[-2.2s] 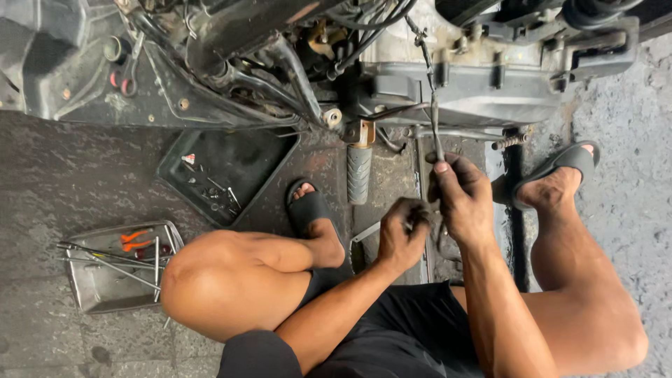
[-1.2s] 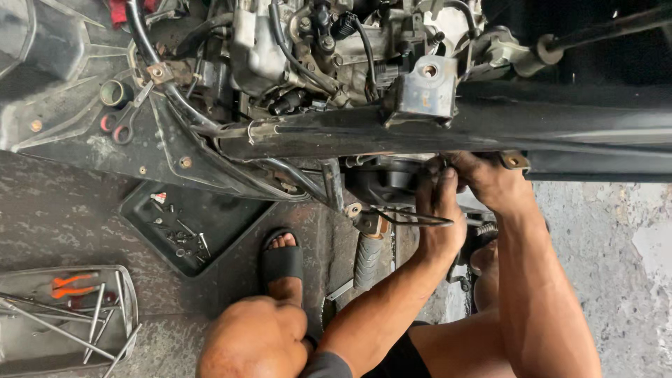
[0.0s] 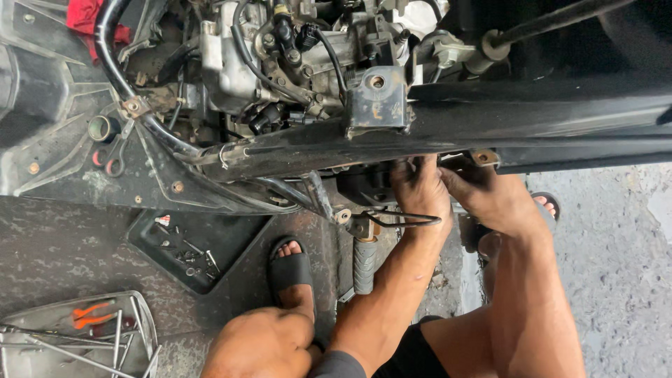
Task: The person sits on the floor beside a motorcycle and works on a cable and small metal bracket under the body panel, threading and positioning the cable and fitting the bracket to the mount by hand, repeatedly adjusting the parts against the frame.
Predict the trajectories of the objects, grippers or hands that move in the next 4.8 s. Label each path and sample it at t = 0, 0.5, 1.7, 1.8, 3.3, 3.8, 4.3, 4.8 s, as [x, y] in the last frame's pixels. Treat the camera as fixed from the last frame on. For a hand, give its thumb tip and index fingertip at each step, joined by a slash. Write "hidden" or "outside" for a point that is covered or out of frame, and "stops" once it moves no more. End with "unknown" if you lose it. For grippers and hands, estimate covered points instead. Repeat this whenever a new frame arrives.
black sheathed cable with connector: [454, 158] hidden [462, 198] [458, 198] [432, 190] [437, 194] [458, 183] [454, 189]
left hand: [430, 141]/[428, 132] [421, 151]/[430, 150] [441, 166]/[442, 161] [443, 171]/[446, 165] [428, 200]/[427, 188] [433, 201]/[433, 173] [447, 184]/[449, 165] [447, 184]/[443, 190]
right hand: [439, 173]/[438, 143] [453, 169]/[457, 150] [474, 218]/[464, 212] [469, 222]/[462, 207] [443, 195]/[445, 187] [435, 176]/[429, 186] [454, 192]/[450, 187] [458, 206]/[453, 210]

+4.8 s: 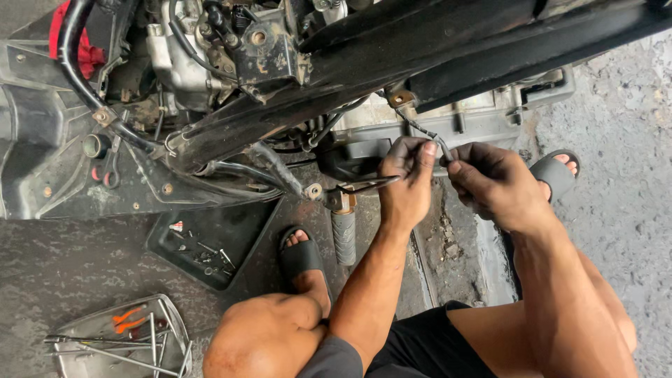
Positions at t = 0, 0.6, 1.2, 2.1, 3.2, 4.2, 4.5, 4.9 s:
black sheathed cable with connector: [445, 150] [426, 151] [427, 152] [433, 157] [414, 125] [418, 144] [415, 145] [410, 143]
left hand: [436, 146]/[435, 154] [408, 144]/[409, 127] [416, 146]/[418, 151] [419, 145]/[429, 135] [419, 130]/[428, 114] [423, 153]/[427, 159] [402, 157]/[415, 158] [403, 147]/[420, 128]
right hand: [452, 167]/[448, 173] [436, 141]/[432, 140] [431, 163]/[434, 143] [438, 135]/[433, 134] [436, 124]/[430, 128] [428, 150]/[434, 135] [428, 152]/[430, 142] [432, 133]/[428, 144]

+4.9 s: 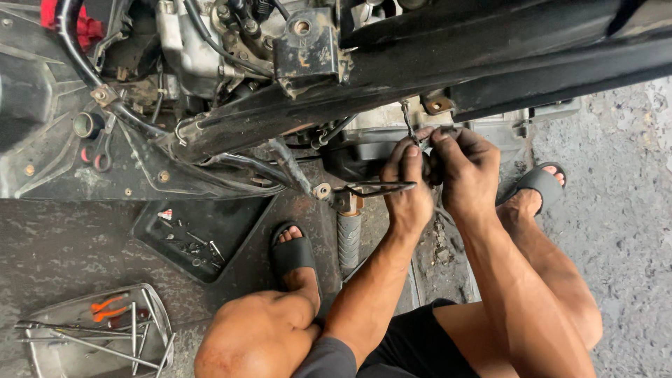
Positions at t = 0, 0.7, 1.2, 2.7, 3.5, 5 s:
black sheathed cable with connector: [418, 144] [442, 150] [423, 132] [440, 136] [442, 138] [422, 125]
left hand: [412, 147]/[429, 130] [434, 148]/[426, 150] [444, 162]/[441, 155] [438, 153]/[435, 154] [425, 128]/[431, 129] [428, 135]/[421, 113]
right hand: [441, 136]/[435, 146] [443, 153]/[437, 147] [435, 155]/[438, 133] [445, 140]/[447, 134] [448, 150]/[446, 144] [427, 136]/[439, 116]

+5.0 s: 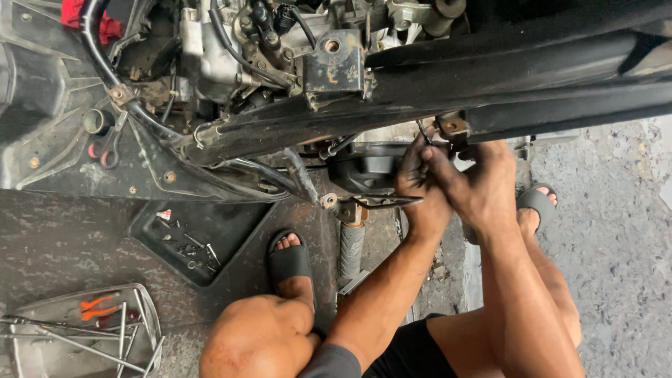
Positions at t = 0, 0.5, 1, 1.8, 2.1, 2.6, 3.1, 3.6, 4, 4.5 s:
black sheathed cable with connector: [428, 142] [437, 177] [439, 168] [454, 146] [435, 131] [448, 147] [434, 140] [435, 139] [444, 145] [436, 139]
left hand: [434, 152]/[427, 130] [423, 158]/[417, 129] [422, 144]/[427, 125] [439, 141]/[436, 140] [418, 146]/[417, 135] [433, 135]/[440, 122] [423, 143]/[436, 141] [417, 145]/[418, 143] [430, 134]/[438, 124] [431, 142]/[435, 137]
right hand: [433, 154]/[446, 135] [431, 138]/[437, 137] [433, 131]/[437, 134] [454, 157]/[460, 126] [443, 137]/[448, 128] [441, 119]/[451, 129] [450, 150]/[453, 139] [438, 143]/[444, 138] [443, 126]/[446, 130] [450, 144]/[451, 140]

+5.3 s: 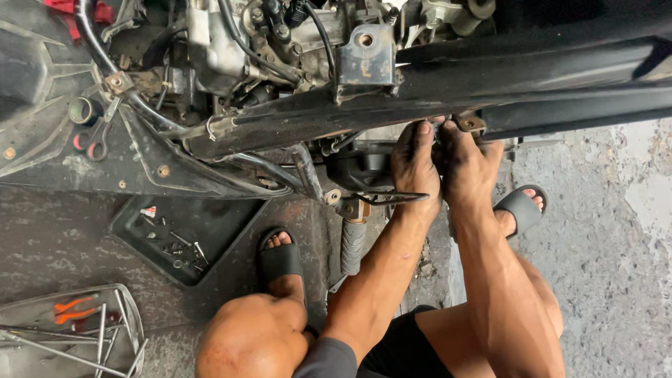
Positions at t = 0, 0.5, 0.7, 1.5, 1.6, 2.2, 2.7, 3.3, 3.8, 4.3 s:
black sheathed cable with connector: [438, 131] [437, 138] [439, 139] [449, 150] [445, 152] [440, 154] [440, 157] [431, 146] [449, 168] [454, 166]
left hand: [425, 125]/[435, 117] [418, 136]/[432, 124] [426, 159]/[432, 144] [415, 133]/[428, 122] [412, 121]/[423, 117] [434, 145]/[435, 151] [420, 150]/[438, 147] [421, 147]/[435, 146] [431, 144]/[439, 149] [421, 140]/[434, 135]
right hand: [454, 123]/[450, 126] [449, 145]/[453, 136] [445, 141]/[455, 126] [456, 162]/[459, 145] [452, 165]/[456, 146] [446, 168]/[451, 159] [444, 169]/[450, 157] [440, 158]/[444, 141] [490, 204]/[500, 170] [461, 175]/[463, 170]

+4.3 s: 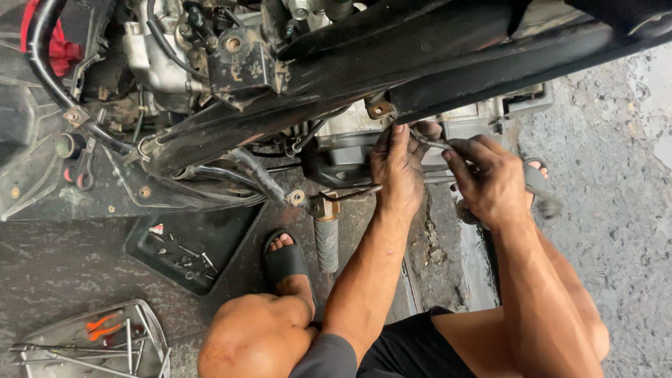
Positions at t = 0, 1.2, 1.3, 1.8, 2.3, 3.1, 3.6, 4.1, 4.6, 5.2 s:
black sheathed cable with connector: [439, 146] [425, 172] [424, 172] [426, 170] [428, 163] [409, 143] [406, 127] [414, 125] [433, 188] [409, 130]
left hand: [399, 124]/[413, 116] [383, 135]/[400, 136] [381, 136]/[397, 136] [385, 139]/[399, 134] [379, 122]/[396, 118] [389, 118]/[393, 107] [381, 111]/[383, 98] [385, 104]/[388, 93] [390, 102]/[386, 103] [382, 103]/[389, 121]
right hand: [448, 154]/[450, 149] [434, 190]/[435, 177] [434, 190]/[432, 179] [437, 185]/[433, 177] [440, 182]/[435, 174] [398, 112]/[403, 109] [403, 108]/[401, 98] [405, 89]/[402, 81] [404, 82]/[396, 86] [440, 109]/[442, 114]

